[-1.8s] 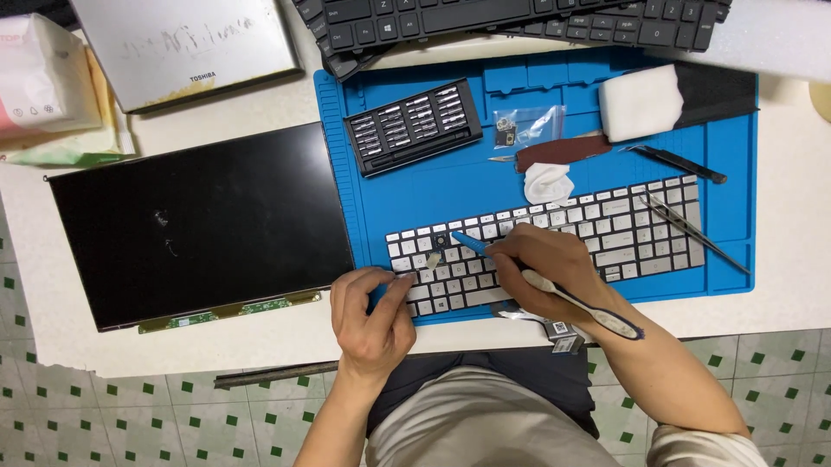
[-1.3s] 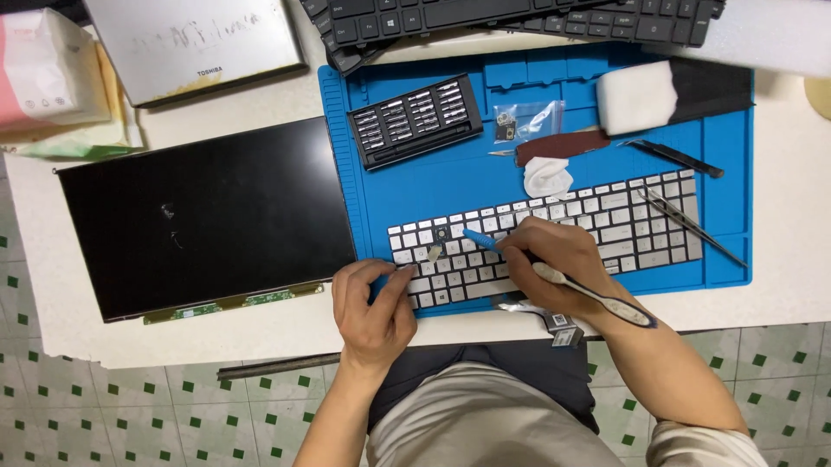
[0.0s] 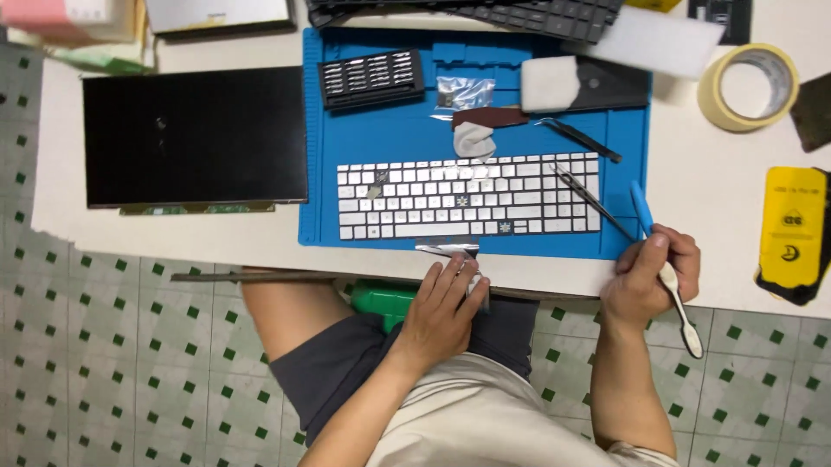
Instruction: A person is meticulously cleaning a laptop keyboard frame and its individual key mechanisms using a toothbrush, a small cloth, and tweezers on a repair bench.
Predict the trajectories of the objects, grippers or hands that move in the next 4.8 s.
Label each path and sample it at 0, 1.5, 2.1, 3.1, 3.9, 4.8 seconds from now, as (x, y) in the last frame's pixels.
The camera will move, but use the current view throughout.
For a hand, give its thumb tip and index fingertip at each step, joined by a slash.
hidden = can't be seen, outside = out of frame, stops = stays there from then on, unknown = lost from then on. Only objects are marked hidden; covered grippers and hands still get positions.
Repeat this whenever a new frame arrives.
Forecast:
blue and white toothbrush: (666, 270) (687, 259) (679, 291) (587, 257) (591, 237) (474, 174)
left hand: (464, 306)/(486, 281) (398, 242)/(376, 247) (394, 195)/(395, 169) (395, 200)/(392, 170) (390, 198)/(388, 165) (331, 175)/(343, 148)
right hand: (664, 239)/(654, 236) (688, 260)/(665, 285) (676, 264)/(667, 269) (586, 226)/(594, 227) (583, 208)/(596, 209) (468, 176)/(477, 172)

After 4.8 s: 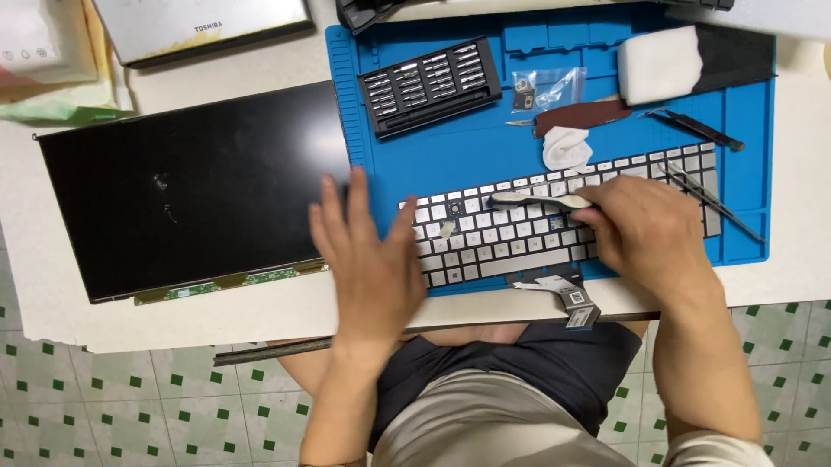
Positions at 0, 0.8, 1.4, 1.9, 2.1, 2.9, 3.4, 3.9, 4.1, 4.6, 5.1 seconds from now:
blue and white toothbrush: (582, 202) (549, 198) (553, 189) (568, 188) (534, 195) (516, 196) (517, 198) (500, 198) (500, 194) (509, 202) (579, 142)
left hand: (404, 230)/(417, 196) (373, 104)/(376, 106) (355, 94)/(361, 96) (341, 93)/(350, 95) (338, 91)/(346, 95) (341, 94)/(350, 94) (343, 95)/(351, 95) (341, 94)/(349, 94) (342, 95)/(350, 93) (362, 109)/(364, 111) (423, 221)/(421, 226)
right hand: (575, 207)/(584, 198) (549, 185)/(550, 191) (554, 182)/(558, 189) (559, 188)/(564, 188) (528, 191)/(534, 190) (516, 186)/(520, 196) (519, 186)/(526, 202) (497, 190)/(502, 197) (499, 186)/(505, 198) (498, 196)/(517, 205) (570, 146)/(577, 132)

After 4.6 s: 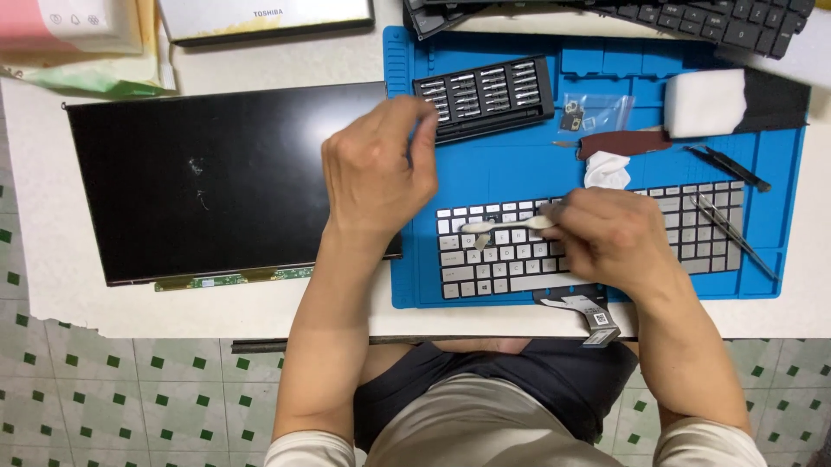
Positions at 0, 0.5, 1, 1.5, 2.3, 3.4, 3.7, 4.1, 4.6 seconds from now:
blue and white toothbrush: (552, 222) (630, 172) (632, 170) (631, 171) (629, 172) (565, 210) (565, 211) (560, 222) (558, 218)
small silver keycap: (510, 219) (510, 219) (510, 219) (510, 219) (510, 219) (438, 110) (447, 112) stops
left hand: (432, 121)/(431, 122) (457, 231)/(455, 236) (434, 234)/(456, 251) (445, 240)/(459, 240) (457, 236)/(459, 232) (441, 115)/(437, 100) (447, 116)/(446, 104) stops
right hand: (542, 216)/(559, 226) (623, 175)/(628, 161) (624, 175)/(628, 159) (625, 177)/(625, 159) (621, 175)/(624, 159) (555, 203)/(563, 207) (557, 208)/(566, 216) (554, 212)/(565, 219) (559, 210)/(572, 225)

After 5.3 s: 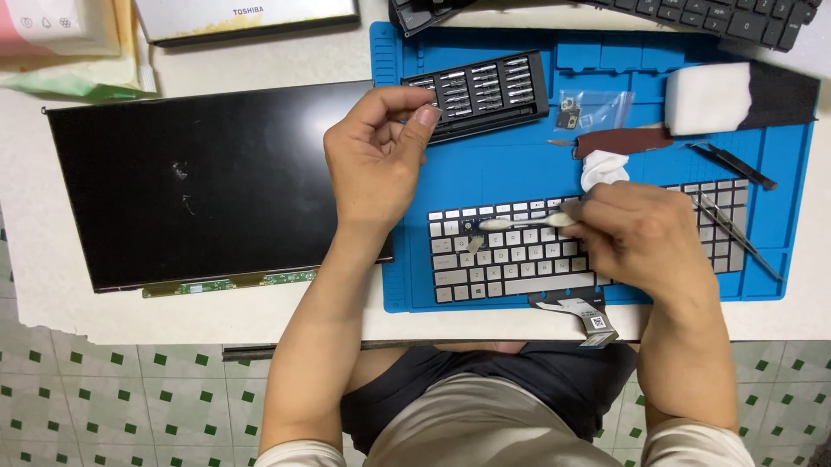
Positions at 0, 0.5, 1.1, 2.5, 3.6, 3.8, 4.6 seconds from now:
right hand: (562, 214)/(583, 229) (554, 215)/(572, 230) (556, 214)/(579, 230) (574, 213)/(574, 214) (557, 211)/(564, 218) (558, 210)/(564, 218) (553, 217)/(564, 225)

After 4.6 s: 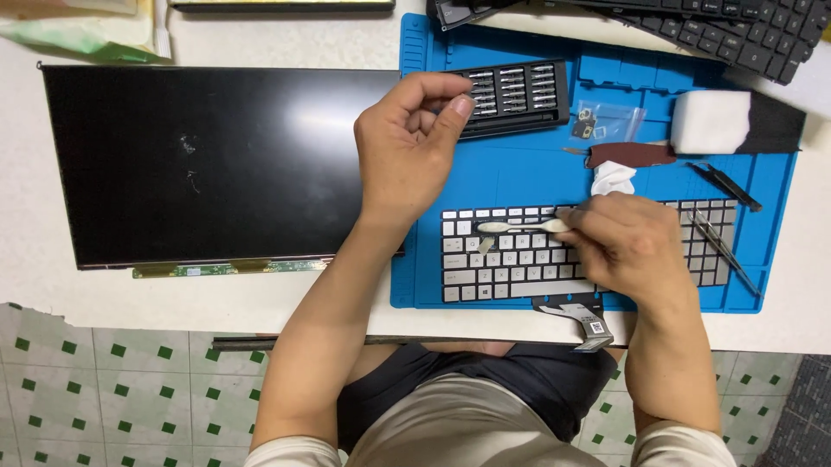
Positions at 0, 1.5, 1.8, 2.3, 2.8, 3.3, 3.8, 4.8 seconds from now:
blue and white toothbrush: (567, 226) (581, 226) (581, 222) (570, 233) (576, 228) (590, 224) (585, 223) (592, 207)
right hand: (566, 222)/(575, 230) (577, 220)/(593, 236) (575, 219)/(591, 233) (563, 227)/(579, 239) (572, 224)/(584, 235) (583, 224)/(596, 233) (580, 223)/(596, 237) (580, 211)/(581, 210)

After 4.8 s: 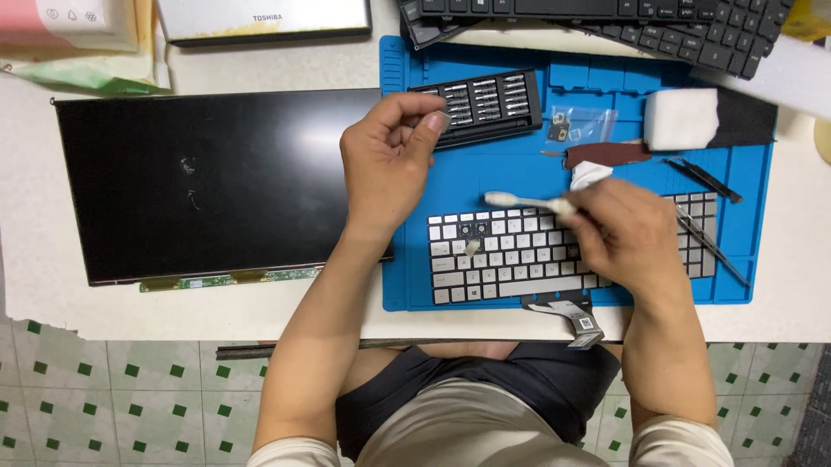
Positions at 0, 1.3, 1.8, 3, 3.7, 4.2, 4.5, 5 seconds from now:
blue and white toothbrush: (573, 206) (512, 172) stops
small silver keycap: (443, 112) (489, 214) (495, 225) (484, 231) stops
left hand: (433, 117)/(441, 104) (483, 209)/(498, 185) (472, 211)/(483, 191) (454, 279)/(476, 242) (451, 273)/(475, 239) (447, 268)/(476, 236) stops
right hand: (559, 211)/(560, 210) (499, 224)/(500, 213) (499, 228)/(505, 219) (498, 232)/(497, 228) (500, 244)/(492, 238) (502, 236)/(493, 238) (506, 238)/(499, 227) (504, 239)/(492, 227)

